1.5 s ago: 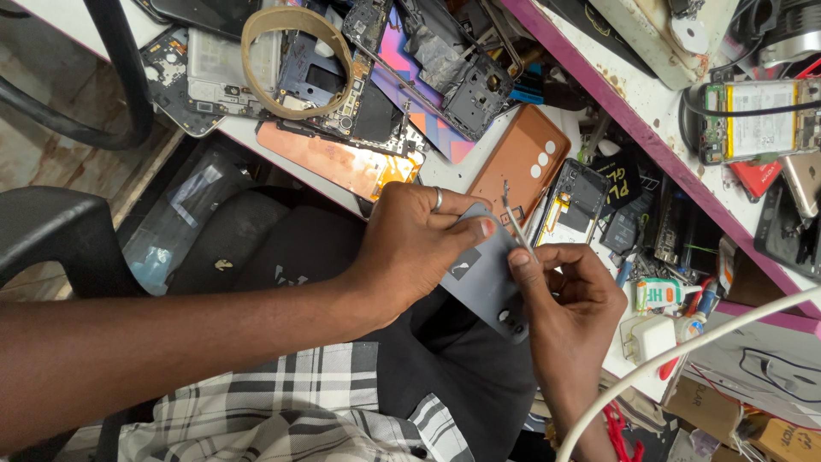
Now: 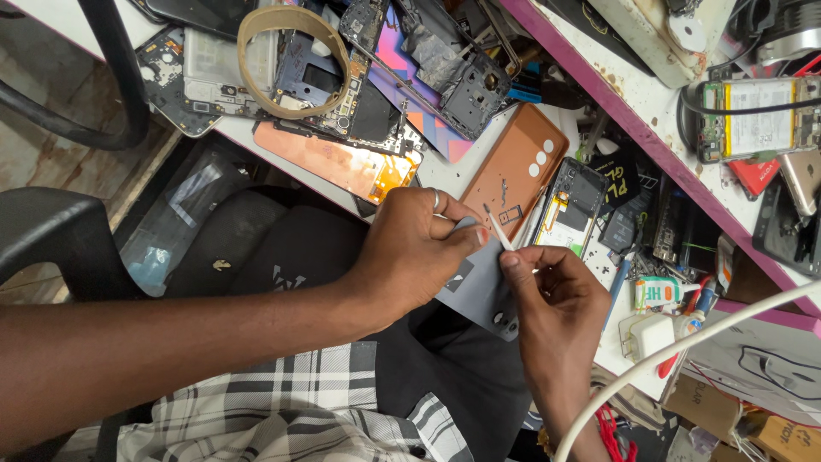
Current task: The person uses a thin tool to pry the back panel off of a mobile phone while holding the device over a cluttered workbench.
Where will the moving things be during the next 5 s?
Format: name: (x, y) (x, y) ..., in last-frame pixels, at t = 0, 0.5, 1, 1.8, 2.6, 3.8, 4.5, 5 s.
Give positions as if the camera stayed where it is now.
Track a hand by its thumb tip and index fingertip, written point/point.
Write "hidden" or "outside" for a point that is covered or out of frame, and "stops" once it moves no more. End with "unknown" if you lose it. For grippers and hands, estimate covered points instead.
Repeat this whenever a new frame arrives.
grey phone back panel: (482, 282) (485, 277) (478, 278) (493, 291) (497, 243) (502, 212) (527, 200) (535, 193)
thin metal tweezers: (503, 237) (508, 245) (495, 258) (544, 227) (614, 214) (670, 197) (641, 226) (515, 247)
left hand: (485, 233)/(480, 232) (495, 226)/(487, 217) (493, 228)/(481, 229) (494, 249)/(482, 224) (465, 205)/(460, 205) (450, 222)/(460, 211) (463, 195)/(458, 178) (509, 251)/(502, 250)
right hand: (511, 259)/(514, 262) (514, 261)/(518, 261) (510, 271)/(487, 286) (542, 246)/(550, 237) (601, 237)/(584, 237) (645, 215)/(631, 213) (629, 246)/(617, 217) (523, 267)/(515, 253)

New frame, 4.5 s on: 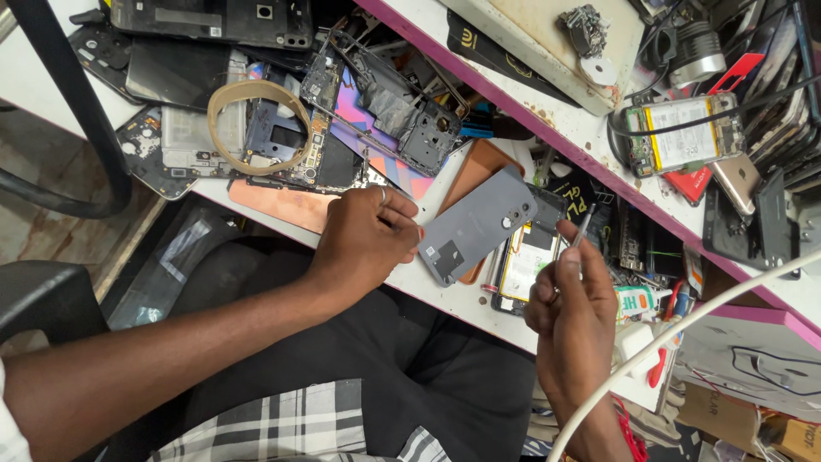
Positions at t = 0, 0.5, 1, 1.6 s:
thin metal tweezers: (579, 236) (475, 268) (472, 277) hidden
left hand: (421, 228)/(416, 213) (465, 272)/(462, 272) (458, 272)/(470, 272) (468, 266)/(469, 264)
right hand: (570, 254)/(559, 230) (484, 285)/(477, 274) (478, 285)/(478, 283) (482, 275)/(478, 273)

